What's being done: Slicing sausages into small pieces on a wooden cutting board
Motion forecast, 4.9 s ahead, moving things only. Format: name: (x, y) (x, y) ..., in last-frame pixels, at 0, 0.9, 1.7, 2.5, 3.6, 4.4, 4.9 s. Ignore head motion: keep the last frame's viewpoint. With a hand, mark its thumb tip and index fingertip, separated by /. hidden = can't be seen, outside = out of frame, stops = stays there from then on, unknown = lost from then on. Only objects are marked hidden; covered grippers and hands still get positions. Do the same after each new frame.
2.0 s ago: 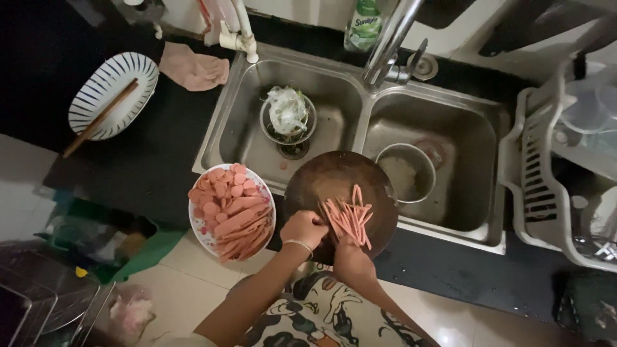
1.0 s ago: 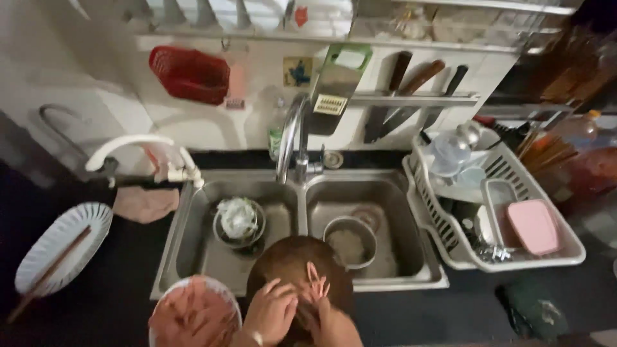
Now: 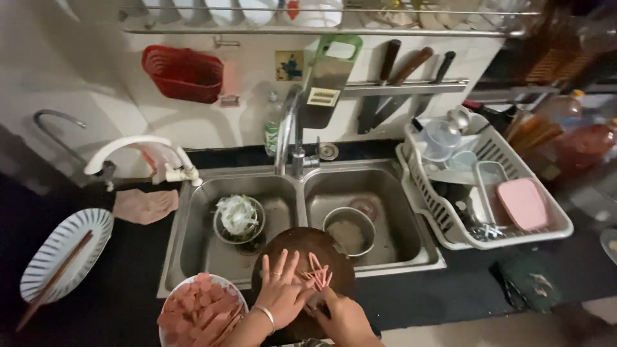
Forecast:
black-handled kitchen knife: (312, 302) (341, 273) (452, 270) (463, 245) (463, 245) (463, 245) (468, 270)
bunch of thin sausage strips: (314, 276) (315, 288) (326, 284) (324, 288) (325, 287) (329, 282) (330, 283)
round clear plastic container: (440, 140) (440, 140) (440, 140) (440, 135) (427, 208) (416, 288) (416, 288)
left hand: (312, 291)/(318, 283) (305, 317)/(291, 259) (331, 293)/(323, 268) (328, 287)/(328, 259) (332, 286)/(325, 264) (339, 291)/(342, 257) (331, 293)/(339, 261)
right hand: (318, 314)/(320, 296) (348, 310)/(356, 303) (458, 301)/(464, 296) (450, 152)/(453, 139) (442, 218)/(453, 207) (481, 299)/(501, 281) (483, 331)/(485, 333)

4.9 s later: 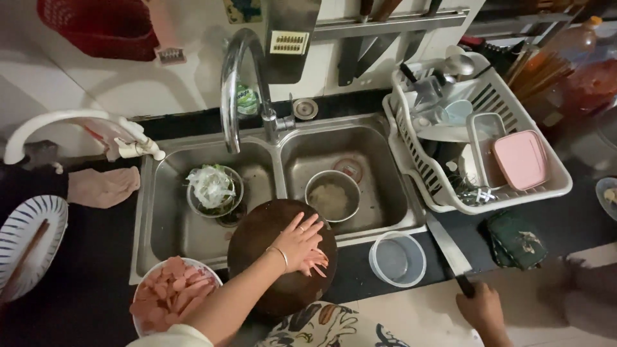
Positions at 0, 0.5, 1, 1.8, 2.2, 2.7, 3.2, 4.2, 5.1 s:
black-handled kitchen knife: (452, 253) (473, 278) (357, 274) (309, 257) (310, 253) (310, 245) (319, 260) (287, 260) (277, 245)
bunch of thin sausage strips: (310, 259) (307, 261) (297, 263) (281, 255) (289, 254) (288, 255) (290, 264) (281, 263) (276, 263)
left hand: (308, 274)/(317, 240) (308, 277)/(315, 242) (314, 271)/(311, 261) (291, 266)/(274, 241) (301, 266)/(290, 248) (303, 260)/(292, 253) (302, 261)/(291, 262) (280, 252)/(276, 256) (279, 255)/(274, 258)
right hand: (465, 297)/(468, 298) (471, 330)/(481, 329) (386, 317)/(394, 319) (344, 294)/(349, 288) (341, 286)/(347, 283) (338, 276)/(347, 278) (342, 288)/(349, 282) (323, 293)/(330, 289) (313, 282)/(320, 282)

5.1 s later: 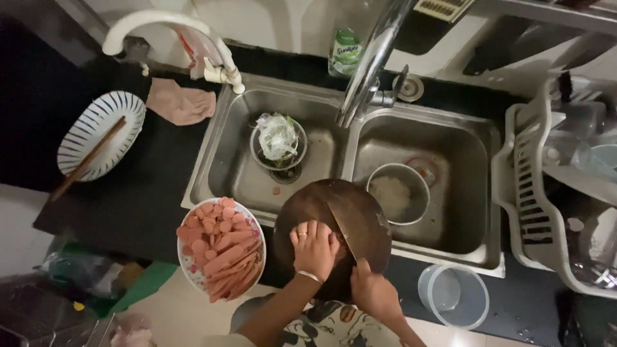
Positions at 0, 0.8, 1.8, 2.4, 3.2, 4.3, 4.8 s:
black-handled kitchen knife: (350, 238) (349, 250) (342, 251) (341, 252) (340, 256) (332, 246) (335, 256)
left hand: (332, 235)/(326, 237) (329, 238)/(324, 237) (327, 238)/(322, 237) (326, 240)/(320, 236) (324, 239)/(319, 238) (321, 237)/(317, 239) (316, 241)/(312, 241)
right hand: (355, 276)/(361, 278) (359, 289)/(367, 291) (352, 287)/(359, 288) (350, 292)/(358, 290) (351, 293)/(357, 294) (341, 276)/(346, 279) (345, 298)/(352, 297)

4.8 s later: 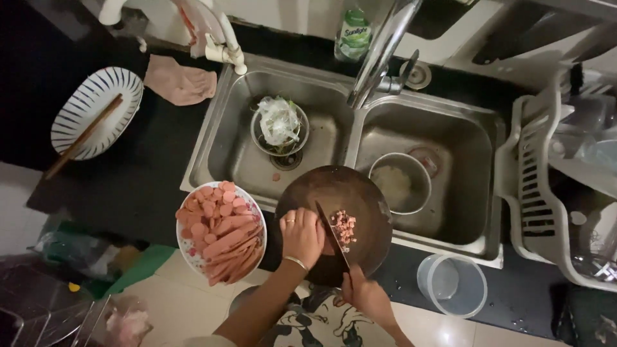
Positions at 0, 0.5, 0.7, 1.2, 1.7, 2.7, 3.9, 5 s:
black-handled kitchen knife: (335, 239) (332, 235) (330, 239) (336, 232) (327, 236) (324, 234) (317, 236) (315, 230)
bunch of thin sausage strips: (331, 229) (330, 233) (328, 232) (331, 230) (327, 231) (326, 230) (319, 232) (316, 232)
left hand: (318, 224)/(313, 223) (317, 223)/(313, 223) (315, 227)/(310, 223) (313, 222)/(310, 225) (310, 226)/(306, 224) (309, 223)/(304, 224) (303, 226)/(299, 226) (298, 225)/(295, 229)
right hand: (344, 280)/(351, 279) (342, 272)/(346, 265) (342, 278)/(345, 271) (341, 265)/(345, 259) (333, 273)/(339, 268) (330, 263)/(334, 261) (328, 271)/(331, 261) (322, 260)/(327, 255)

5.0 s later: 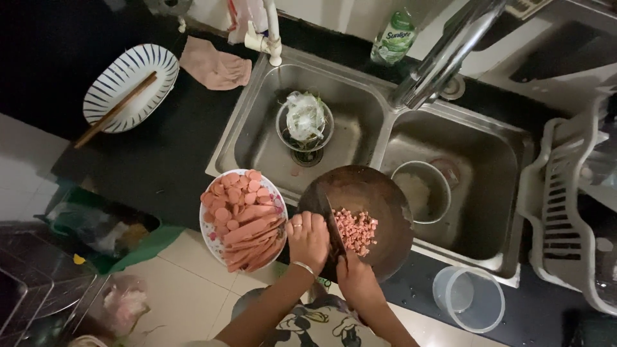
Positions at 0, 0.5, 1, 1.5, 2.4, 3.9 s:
bunch of thin sausage strips: (340, 233) (327, 238) (324, 240) (320, 244) (322, 239) (325, 242)
left hand: (322, 224)/(319, 227) (339, 258)/(325, 224) (323, 248)/(327, 233) (324, 244)/(323, 239) (316, 244)/(323, 235) (326, 244)/(326, 247)
right hand: (341, 262)/(345, 257) (349, 265)/(351, 255) (352, 267)/(355, 264) (341, 279)/(346, 273) (346, 282)/(350, 272) (344, 272)/(349, 271)

